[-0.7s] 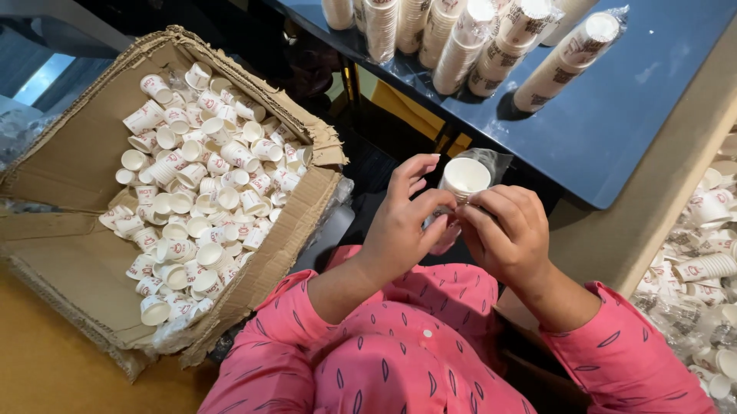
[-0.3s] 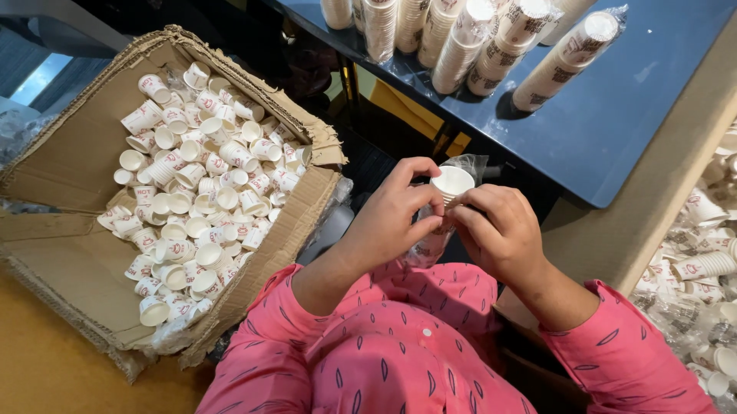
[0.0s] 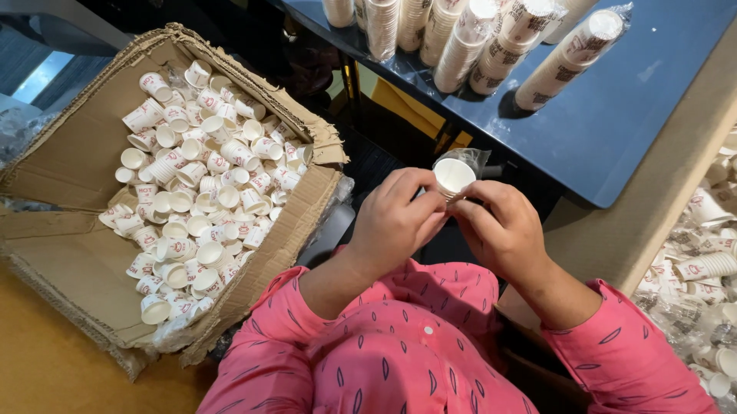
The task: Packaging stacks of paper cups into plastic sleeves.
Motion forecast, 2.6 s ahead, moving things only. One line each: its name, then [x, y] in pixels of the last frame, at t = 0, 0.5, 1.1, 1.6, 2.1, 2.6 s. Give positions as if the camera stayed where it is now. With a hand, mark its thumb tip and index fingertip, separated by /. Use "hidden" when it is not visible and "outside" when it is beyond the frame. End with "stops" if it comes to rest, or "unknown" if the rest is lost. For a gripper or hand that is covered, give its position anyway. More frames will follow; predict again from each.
stack of white paper cups: [449, 192] [446, 194] [450, 191] [443, 202] [445, 205] [444, 209]
clear plastic sleeve: [439, 224] [430, 229] [431, 228] [425, 236] [430, 232] [437, 230]
left hand: [442, 217]/[437, 207] [442, 216]/[445, 202] [447, 222]/[448, 211] [442, 232]/[440, 219] [437, 226]/[450, 208] [430, 214]/[427, 208]
right hand: [456, 214]/[457, 204] [456, 209]/[460, 198] [452, 217]/[455, 198] [444, 231]/[451, 204] [448, 230]/[450, 206] [453, 228]/[450, 206]

